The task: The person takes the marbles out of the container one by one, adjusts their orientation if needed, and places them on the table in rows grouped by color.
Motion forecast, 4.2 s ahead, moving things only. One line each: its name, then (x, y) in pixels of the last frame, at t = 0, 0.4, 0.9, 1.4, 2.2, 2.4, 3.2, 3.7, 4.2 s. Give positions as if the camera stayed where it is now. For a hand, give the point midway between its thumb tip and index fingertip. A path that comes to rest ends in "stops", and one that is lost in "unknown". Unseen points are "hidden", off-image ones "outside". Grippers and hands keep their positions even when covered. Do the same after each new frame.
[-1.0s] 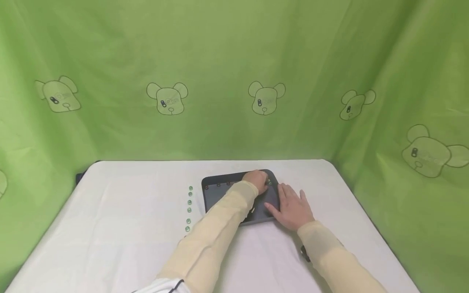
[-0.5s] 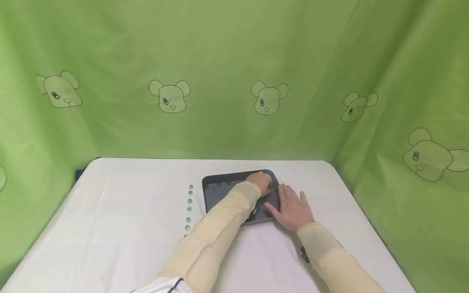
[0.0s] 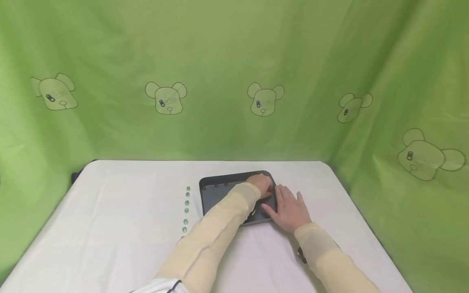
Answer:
green glass marble: hidden hidden (241, 175) (204, 174) (189, 187) (186, 189) (188, 196) stops
left hand: (282, 193) (274, 187) (255, 179) (224, 176) (207, 188) (204, 190) (201, 195) stops

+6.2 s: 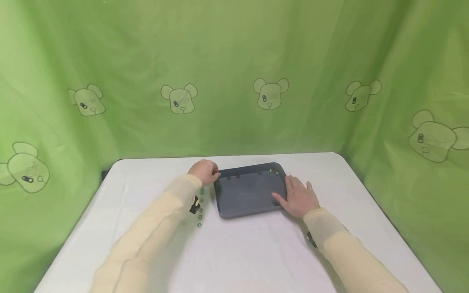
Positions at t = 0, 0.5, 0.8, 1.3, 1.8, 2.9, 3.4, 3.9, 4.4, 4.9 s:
green glass marble: (271, 171) (271, 171) (271, 171) (271, 171) (271, 171) (271, 174) (271, 174) (250, 169) (224, 164) (200, 185)
left hand: (231, 174) (255, 172) (269, 171) (277, 173) (280, 174) (282, 173) (280, 175) (272, 171) (242, 165) (218, 185)

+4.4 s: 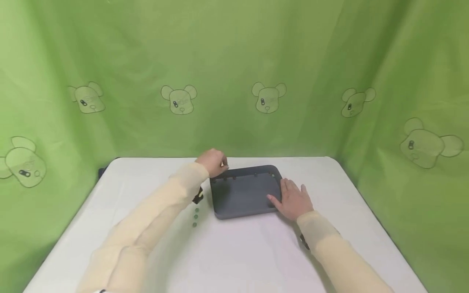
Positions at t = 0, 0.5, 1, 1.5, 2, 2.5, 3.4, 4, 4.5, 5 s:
green glass marble: (222, 164) (198, 184) (196, 197) stops
left hand: (239, 166) (215, 185) (211, 199) (210, 203) (210, 203) (209, 202) (208, 191) (222, 178) (242, 175) (261, 174)

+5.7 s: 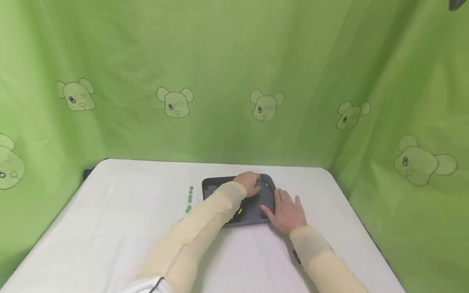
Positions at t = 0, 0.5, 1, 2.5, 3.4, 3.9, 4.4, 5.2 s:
green glass marble: (267, 185) (267, 185) hidden (236, 177) (200, 187) (184, 207) (181, 228) (182, 241)
left hand: (271, 183) (279, 186) (278, 187) (251, 180) (218, 189) (203, 207) (198, 227) (195, 242)

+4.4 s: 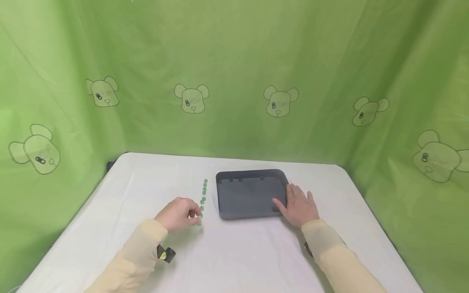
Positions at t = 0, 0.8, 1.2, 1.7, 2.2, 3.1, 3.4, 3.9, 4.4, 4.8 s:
green glass marble: (196, 217) (197, 231) (197, 234) (197, 234) (196, 234) (196, 235) (196, 235) hidden hidden hidden
left hand: (212, 217) (210, 232) (209, 234) (209, 235) (207, 235) (211, 221) (219, 204) (237, 191) (241, 194) unknown

